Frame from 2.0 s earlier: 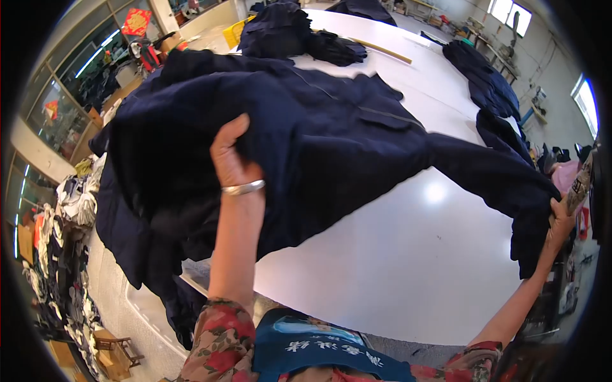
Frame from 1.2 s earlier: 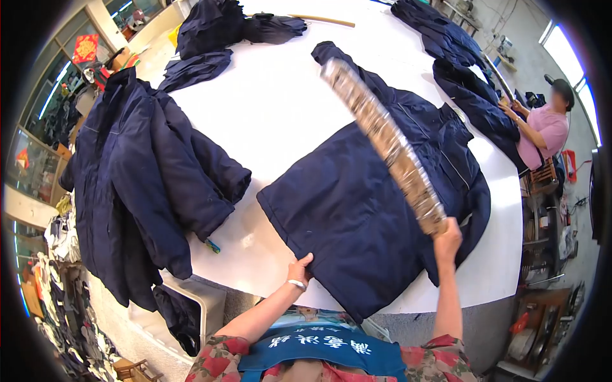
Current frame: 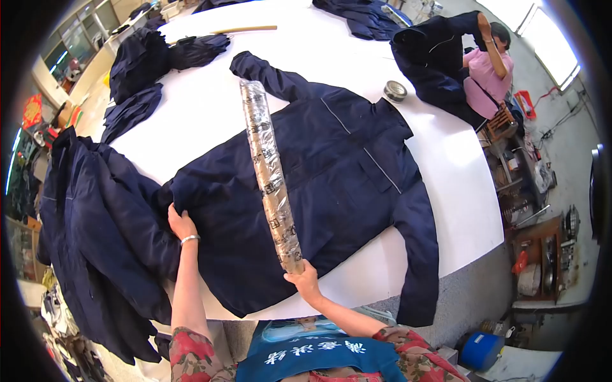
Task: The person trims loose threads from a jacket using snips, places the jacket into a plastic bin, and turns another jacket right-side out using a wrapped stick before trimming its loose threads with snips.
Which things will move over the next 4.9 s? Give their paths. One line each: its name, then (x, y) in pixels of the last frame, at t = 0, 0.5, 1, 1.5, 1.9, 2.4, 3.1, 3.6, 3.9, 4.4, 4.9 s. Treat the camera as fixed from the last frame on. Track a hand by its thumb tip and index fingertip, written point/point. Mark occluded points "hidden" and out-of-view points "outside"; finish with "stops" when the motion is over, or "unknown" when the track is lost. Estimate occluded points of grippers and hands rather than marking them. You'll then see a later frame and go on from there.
navy padded jacket with reflective piping: (296, 191) (291, 188) (286, 153) (286, 152) (287, 155) (285, 154) (272, 150) (278, 152) (286, 156) stops
tape-wrapped stick: (270, 181) (426, 149) (349, 169) (416, 181) (402, 221) (425, 223) (402, 219) (394, 243) (388, 212) (380, 196) (382, 198)
left hand: (185, 210)/(175, 203) (295, 268)/(285, 240) (226, 180)/(229, 164) (299, 254)/(311, 235) (311, 224)/(315, 214) (362, 172)/(360, 168) (358, 170)/(354, 169) (358, 169)/(355, 170) (364, 183)/(360, 184) (370, 190)/(367, 188) (356, 183)/(354, 184)
right hand: (289, 272)/(296, 264) (406, 232)/(416, 230) (308, 253)/(318, 247) (372, 270)/(379, 264) (384, 303)/(391, 299) (397, 309)/(405, 303) (414, 291)/(421, 288) (415, 316)/(422, 307) (417, 275)/(425, 267) (408, 255)/(415, 249) (390, 284)/(398, 278)

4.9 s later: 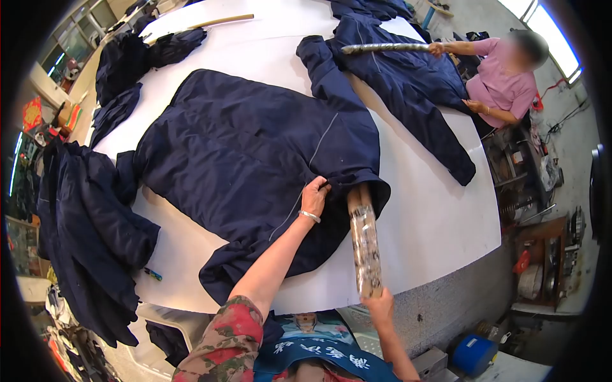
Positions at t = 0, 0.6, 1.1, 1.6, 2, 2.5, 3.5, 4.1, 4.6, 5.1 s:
navy padded jacket with reflective piping: (253, 158) (249, 161) (250, 170) (248, 167) (253, 173) (256, 167) (263, 172) (251, 168) (238, 184) (233, 180)
tape-wrapped stick: (360, 202) (354, 214) (370, 219) (356, 203) hidden hidden (350, 268) (337, 257) (320, 275) (324, 280)
left hand: (329, 186)/(327, 188) (313, 177)/(311, 179) (352, 204)/(347, 204) (355, 219)/(352, 216) (343, 234)/(342, 231) (277, 203)/(264, 186) (271, 200)/(259, 183) (295, 187)/(275, 173) (282, 194)/(282, 182) (271, 192)/(274, 185)
right hand: (363, 294)/(373, 288) (362, 306)/(370, 296) (436, 282)/(440, 275) (408, 256)/(414, 242) (356, 223)/(357, 207) (355, 221)/(354, 209) (360, 297)/(369, 275) (363, 297)/(371, 272) (355, 298)/(354, 274) (340, 295)/(341, 275)

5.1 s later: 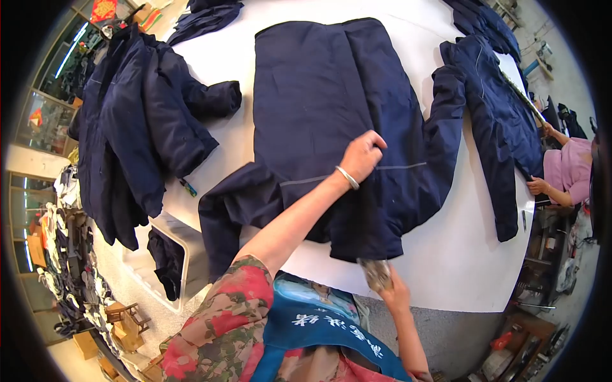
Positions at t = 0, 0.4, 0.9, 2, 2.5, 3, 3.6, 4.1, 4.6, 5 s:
navy padded jacket with reflective piping: (339, 119) (339, 116) (341, 93) (352, 110) (384, 101) (369, 97) (367, 157) (371, 160) (351, 125) (349, 114)
tape-wrapped stick: (371, 265) (371, 254) (375, 240) (436, 244) (498, 154) (444, 166) (452, 127) (449, 126) (401, 54) (423, 127)
left hand: (376, 151)/(381, 146) (362, 138)/(367, 135) (340, 105)/(343, 100) (317, 204)/(299, 197) (443, 213)/(441, 192) (296, 148)/(298, 142) (401, 248)/(396, 240) (299, 128)/(287, 122) (280, 143)/(269, 147) (320, 202)/(322, 173)
right hand: (379, 288)/(390, 268) (382, 280)/(393, 258) (420, 324)/(426, 309) (399, 320)/(423, 307) (477, 225)/(503, 219) (438, 244)/(463, 234) (448, 204)/(458, 191) (437, 202)/(452, 192) (430, 125)/(440, 110) (417, 209)/(423, 203)

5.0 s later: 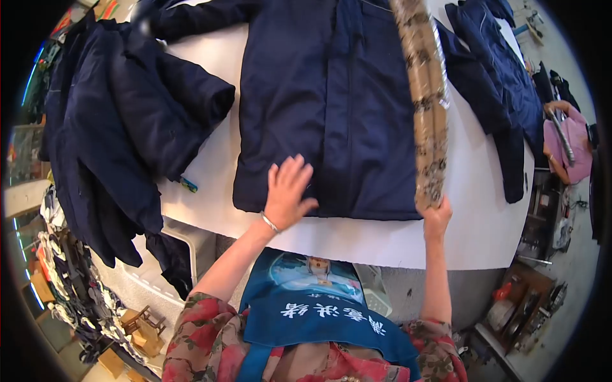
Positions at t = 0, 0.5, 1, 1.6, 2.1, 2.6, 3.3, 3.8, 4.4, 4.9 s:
navy padded jacket with reflective piping: (335, 86) (347, 99) (364, 111) (360, 121) (355, 123) (389, 154) hidden hidden (431, 187) (437, 212)
tape-wrapped stick: (428, 100) (382, 162) (411, 218) (400, 230) (411, 214) (377, 204) hidden hidden hidden (368, 186)
left hand: (308, 197)/(306, 165) (316, 207)/(333, 194) (327, 191)/(337, 187) (325, 176)/(330, 170) (349, 95)/(342, 82) (415, 34)/(397, 14) unknown
right hand: (421, 200)/(428, 191) (374, 272)/(384, 258) (393, 318)/(379, 304) (364, 321)/(366, 309) (362, 331)/(367, 321) (356, 283)/(359, 277) unknown

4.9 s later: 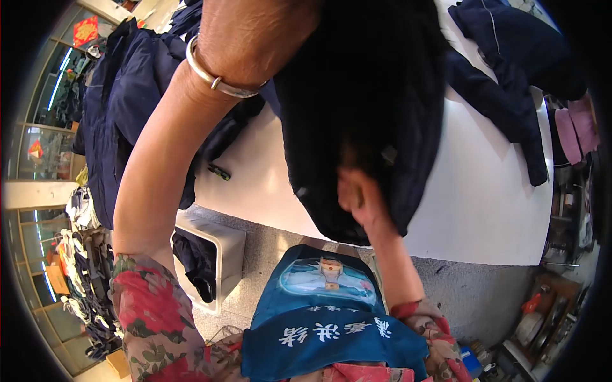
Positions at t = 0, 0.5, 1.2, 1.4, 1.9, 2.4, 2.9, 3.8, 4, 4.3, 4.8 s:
navy padded jacket with reflective piping: (363, 86) (363, 65) (339, 80) (344, 87) (333, 95) (319, 101) (289, 98) (314, 101) (311, 95) (309, 87) (324, 37)
tape-wrapped stick: (354, 158) (323, 96) (303, 139) (279, 151) (266, 175) (300, 146) (325, 139) (344, 122) (349, 118) (355, 113) (381, 53)
left hand: outside (306, 10)/(318, 3) outside outside (278, 100)/(296, 91) (237, 30)/(257, 15) (209, 15)/(214, 8) (317, 194)/(335, 170) (322, 165)/(334, 148) (307, 8)/outside outside
right hand: (342, 170)/(345, 174) (307, 123)/(322, 131) (287, 167)/(300, 174) (260, 193)/(274, 201) (263, 234)/(266, 239) (304, 202)/(300, 209) (340, 181)/(330, 187) (347, 184)/(358, 162) (380, 173)/(371, 164) (344, 152)/(345, 160) (363, 95)/(364, 101)

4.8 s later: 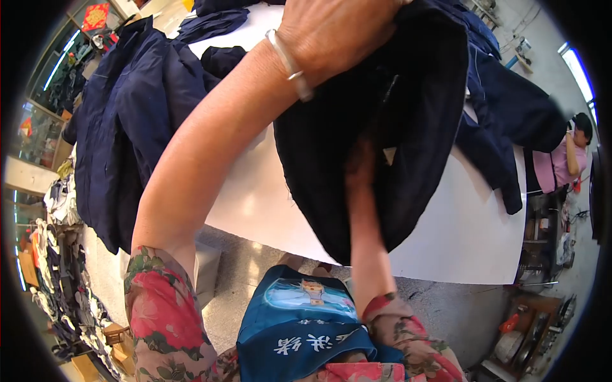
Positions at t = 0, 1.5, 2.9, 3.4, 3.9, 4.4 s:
navy padded jacket with reflective piping: (373, 110) (412, 115) (393, 116) (384, 115) (396, 110) (400, 117)
tape-wrapped stick: (384, 100) (420, 202) (356, 185) (328, 199) (417, 236) (379, 225)
left hand: (395, 5)/outside (410, 65)/(425, 62) (376, 93)/(400, 83) (348, 126)/(369, 113) (347, 117)/(365, 105) (371, 130)/(383, 123)
right hand: (363, 136)/(363, 141) (393, 257)/(389, 253) (348, 275)/(352, 274) (347, 283)/(355, 281) (393, 313)/(398, 311) (369, 323)/(375, 324)

